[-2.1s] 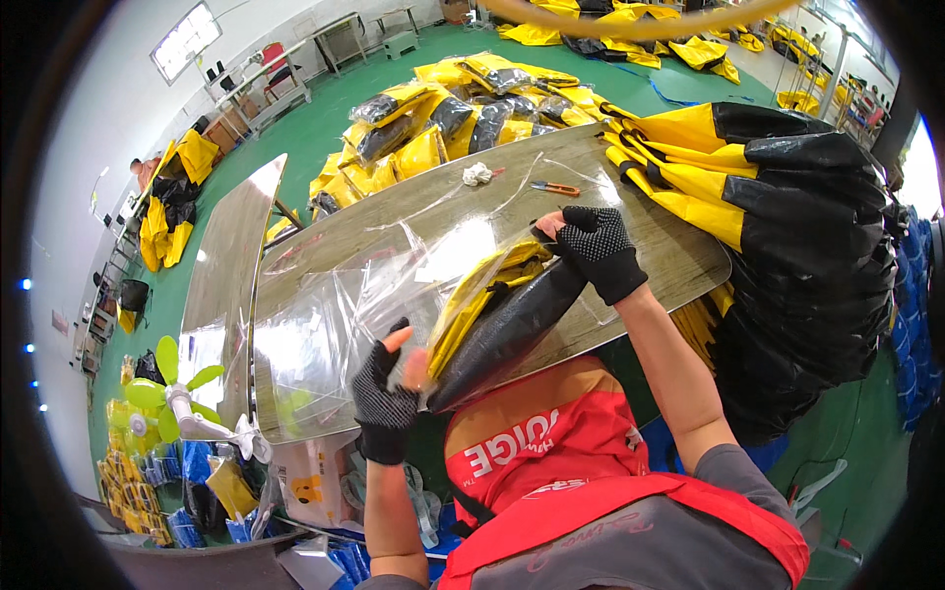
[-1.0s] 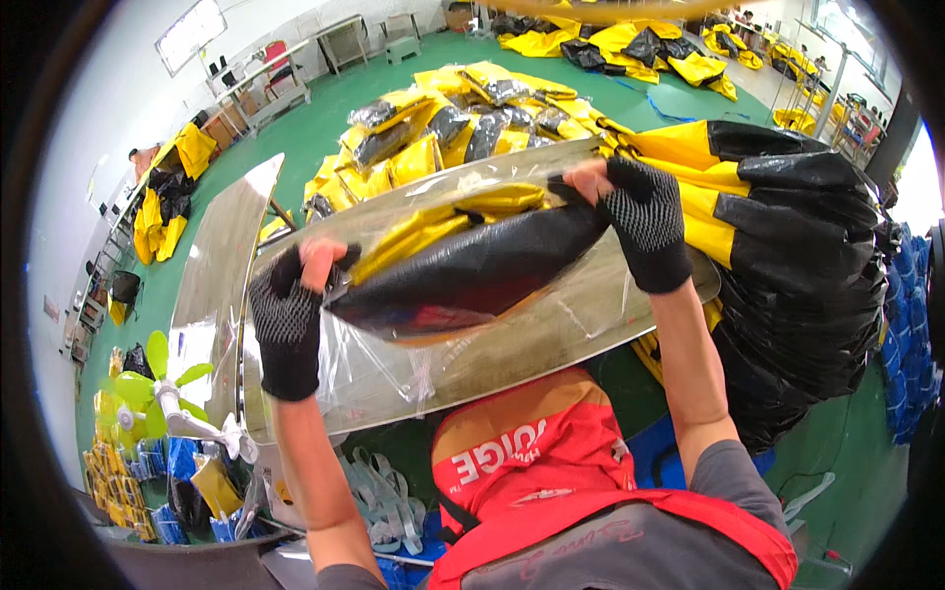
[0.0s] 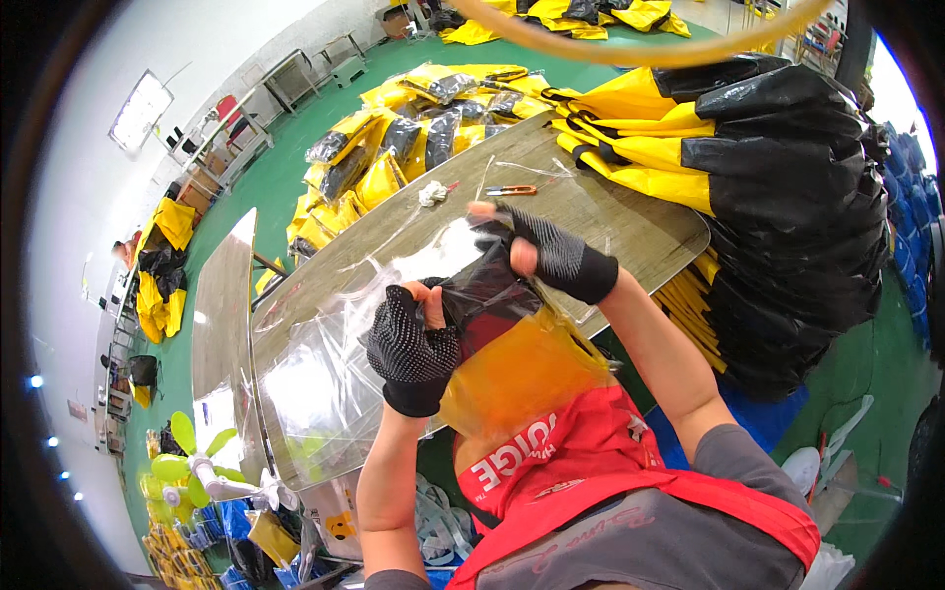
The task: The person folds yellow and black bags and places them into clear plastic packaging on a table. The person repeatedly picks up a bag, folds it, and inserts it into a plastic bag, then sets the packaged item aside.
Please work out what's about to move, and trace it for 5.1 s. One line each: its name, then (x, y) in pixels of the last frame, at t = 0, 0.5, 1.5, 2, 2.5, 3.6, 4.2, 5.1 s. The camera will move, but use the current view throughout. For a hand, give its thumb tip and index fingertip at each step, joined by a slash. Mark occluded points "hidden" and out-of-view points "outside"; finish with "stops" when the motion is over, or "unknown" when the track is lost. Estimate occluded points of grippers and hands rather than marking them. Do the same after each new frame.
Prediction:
folded yellow and black bag: (509, 351) (508, 395) (494, 414) (520, 412) (509, 415) (505, 409) (494, 403) (306, 121)
clear plastic packaging bag: (502, 336) (499, 379) (470, 378) (500, 379) (492, 381) (486, 380) (491, 399) (306, 121)
left hand: (438, 286)/(430, 297) (405, 373)/(401, 360) (322, 382)/(324, 378) (387, 334)/(404, 339) (382, 344)/(393, 337) (361, 347)/(375, 341) (398, 414)/(410, 392) (353, 223)/(354, 213)
right hand: (495, 250)/(471, 235) (508, 322)/(507, 310) (493, 223)/(487, 236) (499, 248)/(504, 256) (384, 337)/(388, 332) (497, 223)/(501, 229) (557, 329)/(531, 318) (590, 75)/(593, 75)

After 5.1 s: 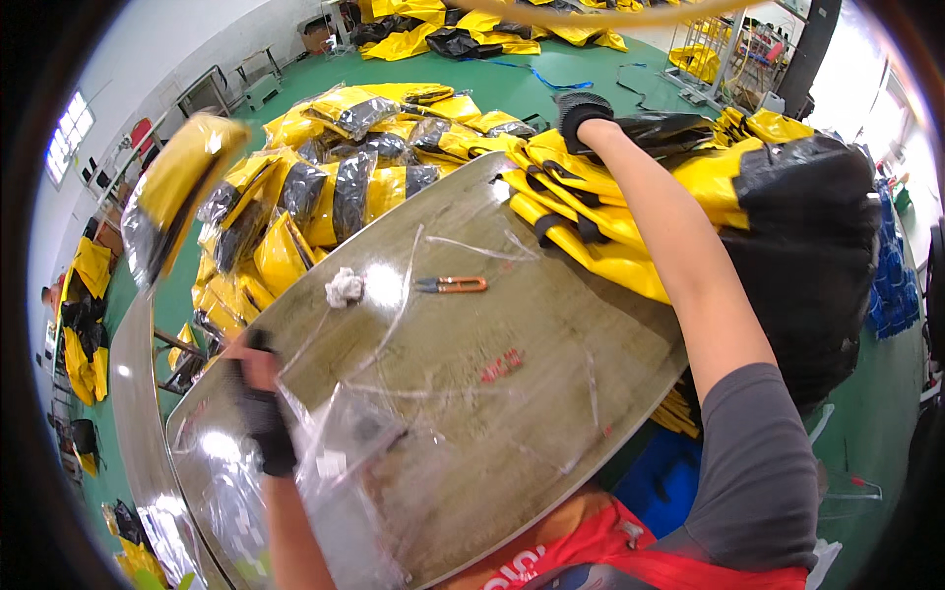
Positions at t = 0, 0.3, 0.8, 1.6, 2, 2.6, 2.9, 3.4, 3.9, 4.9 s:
folded yellow and black bag: (177, 192) (165, 332) stops
clear plastic packaging bag: (177, 192) (165, 332) stops
yellow and black bag: (635, 140) (621, 138) (547, 87) (480, 433) (465, 439) (475, 486) (413, 491) (400, 512) (439, 554) (462, 549)
left hand: (246, 368)/(246, 341) (504, 404)/(480, 358) (498, 390)/(478, 351) (271, 457)/(288, 455) (352, 544)/(339, 520) (269, 510)/(270, 499) (272, 554)/(248, 545) (471, 456)/(452, 408) (499, 482)/(474, 437) (490, 565)/(472, 520)
right hand: (560, 111)/(561, 110) (578, 139)/(575, 109) (544, 64)/(546, 58) (603, 570)/(589, 553) (499, 582)/(453, 552) (511, 422)/(499, 394) (559, 358)/(577, 327) (455, 389)/(431, 338) (514, 502)/(472, 496) (574, 391)/(557, 358)

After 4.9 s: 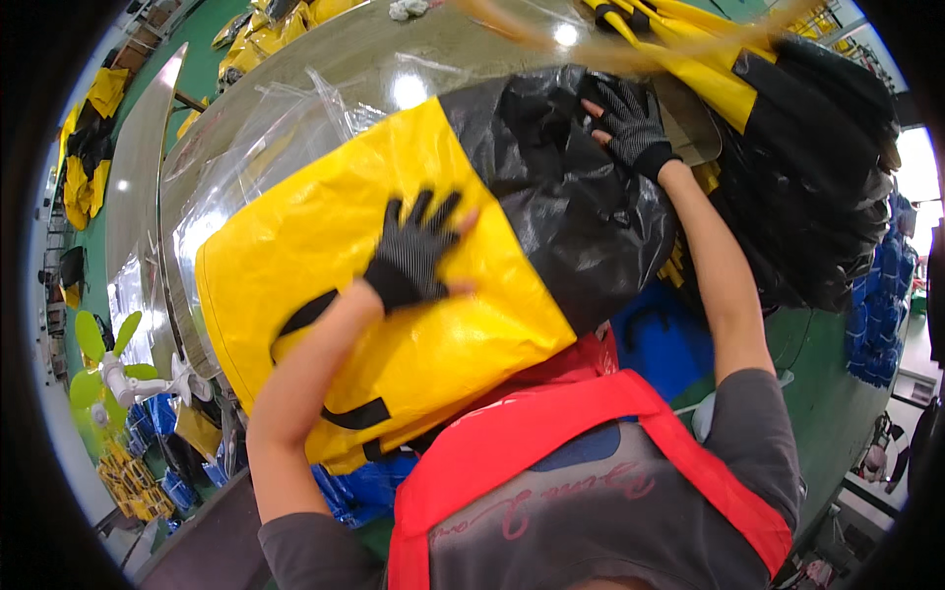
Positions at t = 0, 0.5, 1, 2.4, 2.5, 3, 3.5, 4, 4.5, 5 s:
yellow and black bag: (436, 258) (412, 281) (442, 246) (457, 213) (448, 213) (477, 234) (490, 237) (431, 225) (436, 224) (466, 204)
left hand: (462, 277)/(463, 211) (322, 443)/(312, 428) (302, 423)/(301, 405) (469, 264)/(493, 226) (462, 270)/(486, 232) (417, 271)/(450, 241) (593, 260)/(626, 214) (314, 339)/(315, 294) (260, 308)/(256, 308) (489, 209)/(476, 161)
right hand: (593, 135)/(587, 101) (573, 166)/(553, 132) (508, 349)/(496, 340) (544, 186)/(548, 168) (521, 153)/(527, 134) (625, 284)/(622, 260) (599, 272)/(596, 252) (540, 156)/(540, 154) (530, 147)/(562, 145) (598, 142)/(616, 121)

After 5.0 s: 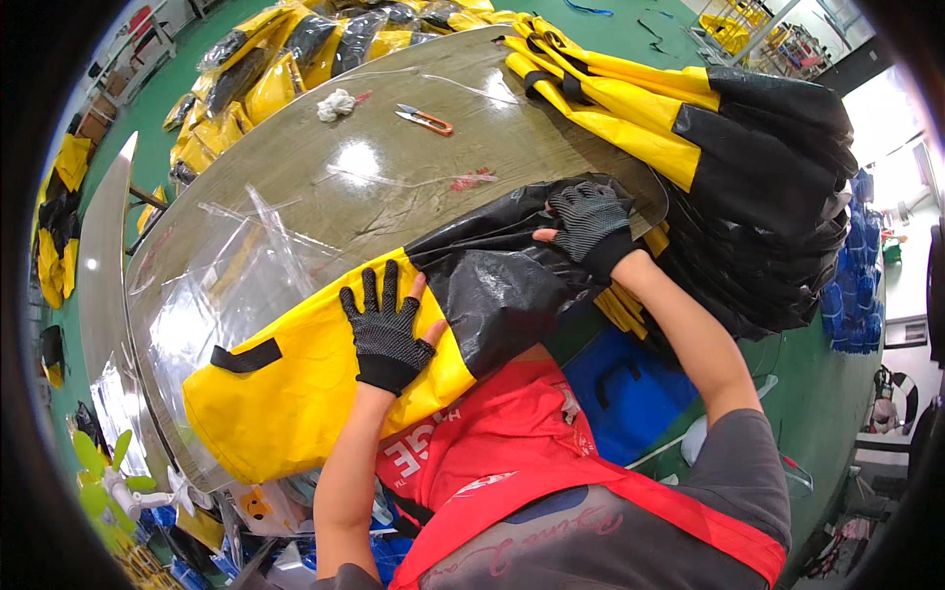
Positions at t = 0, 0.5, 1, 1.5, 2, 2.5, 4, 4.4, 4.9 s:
yellow and black bag: (413, 324) (405, 320) (363, 355) (340, 373) (395, 329) (397, 338) (476, 328) (471, 336) (479, 344)
clear plastic packaging bag: hidden hidden hidden hidden (235, 336) (235, 336) (247, 327) (269, 342) (273, 343)
left hand: (438, 323)/(417, 276) (507, 281)/(471, 231) (349, 351)/(336, 315) (221, 463)/(236, 443) (435, 292)/(380, 261) (466, 274)/(445, 233) (333, 352)/(320, 318) (354, 361)/(345, 329) (340, 354)/(336, 327)
right hand: (535, 237)/(552, 207) (610, 231)/(619, 223) (421, 381)/(393, 330) (331, 376)/(316, 344) (345, 400)/(335, 374) (462, 433)/(449, 376) (555, 323)/(538, 297) (555, 331)/(533, 303) (551, 336)/(536, 312)

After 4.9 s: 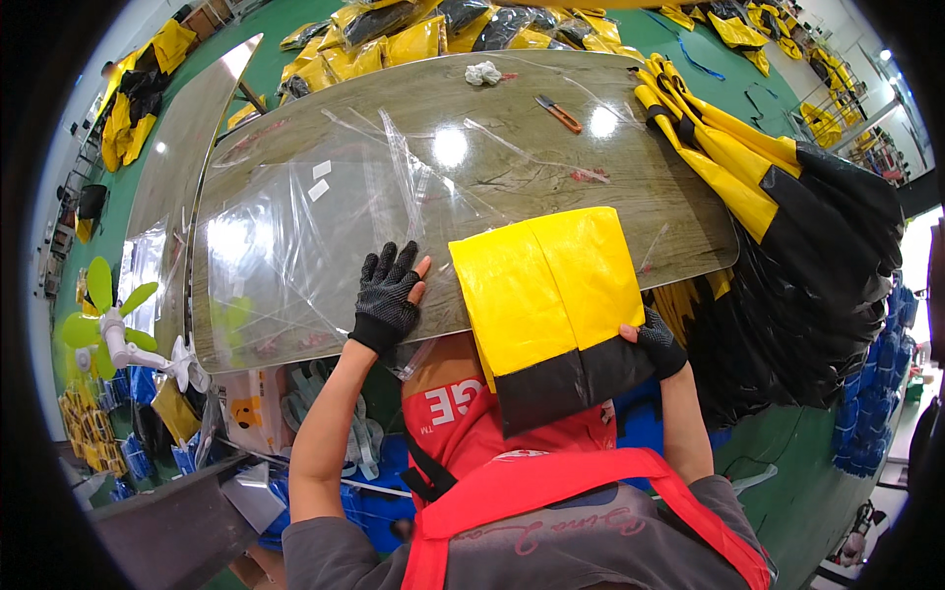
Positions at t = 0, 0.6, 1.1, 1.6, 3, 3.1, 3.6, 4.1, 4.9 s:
yellow and black bag: (554, 317) (463, 363) (462, 366) (451, 370) (479, 370) (474, 374) (503, 381) (507, 380) (493, 360)
clear plastic packaging bag: (362, 248) (380, 231) (429, 197) (441, 211) (467, 239) (461, 257) (486, 321) (504, 333) (492, 323)
left hand: (419, 284)/(425, 259) (407, 316)/(411, 284) (395, 336)/(388, 298) (367, 328)/(366, 306) (378, 362)/(402, 344) (385, 346)/(398, 334) (413, 381)/(426, 371) (448, 372)/(448, 353) (462, 445)/(455, 396)
right hand: (621, 328)/(610, 306) (533, 359)/(529, 327) (527, 259)/(520, 251) (523, 321)/(530, 334) (558, 328)/(553, 321) (535, 339)/(533, 330) (562, 339)/(540, 332) (579, 345)/(572, 350) (548, 407)/(565, 359)

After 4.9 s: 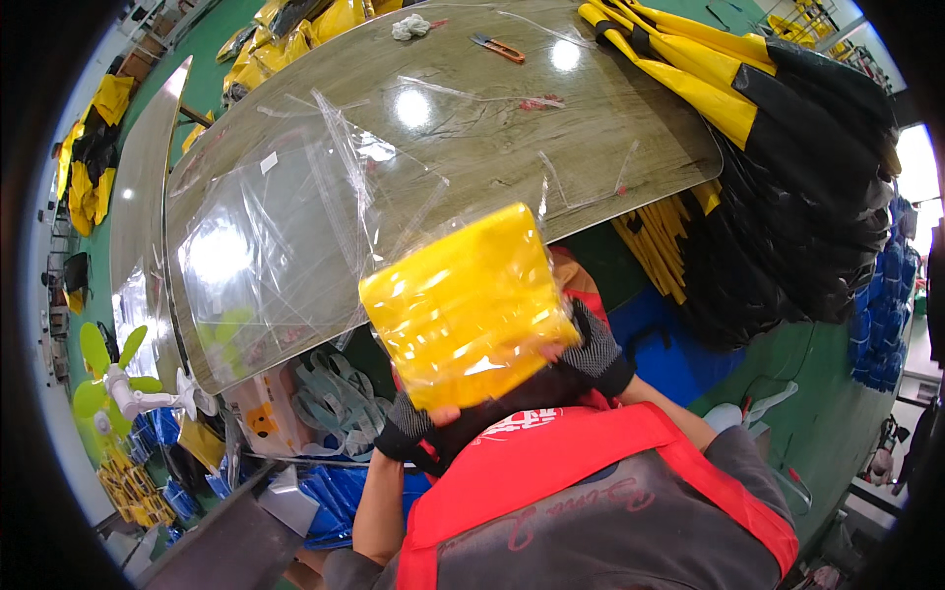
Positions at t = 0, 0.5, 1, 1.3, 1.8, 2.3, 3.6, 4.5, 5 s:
yellow and black bag: (472, 317) (467, 303) (482, 220) (460, 145) (448, 100) (494, 129) (469, 314) (466, 295) (455, 279)
clear plastic packaging bag: (458, 280) (453, 267) (462, 214) (438, 139) (441, 86) (491, 109) (455, 273) (451, 255) (450, 269)
thin adhesive backing strip: hidden hidden hidden hidden hidden hidden hidden (528, 1) outside
left hand: (456, 413)/(443, 362) (472, 415)/(464, 383) (492, 320)/(461, 231) (588, 294)/(536, 172) (550, 296)/(538, 262) (360, 197)/(322, 136) (282, 176)/(313, 163) (300, 180)/(327, 176) (315, 267)/(334, 246)
right hand: (539, 357)/(550, 303) (561, 380)/(566, 313) (563, 283)/(540, 196) (551, 220)/(566, 141) (587, 121)/(601, 67) (658, 102)/(616, 90) (535, 83)/(528, 101) outside (551, 163)/(527, 162)

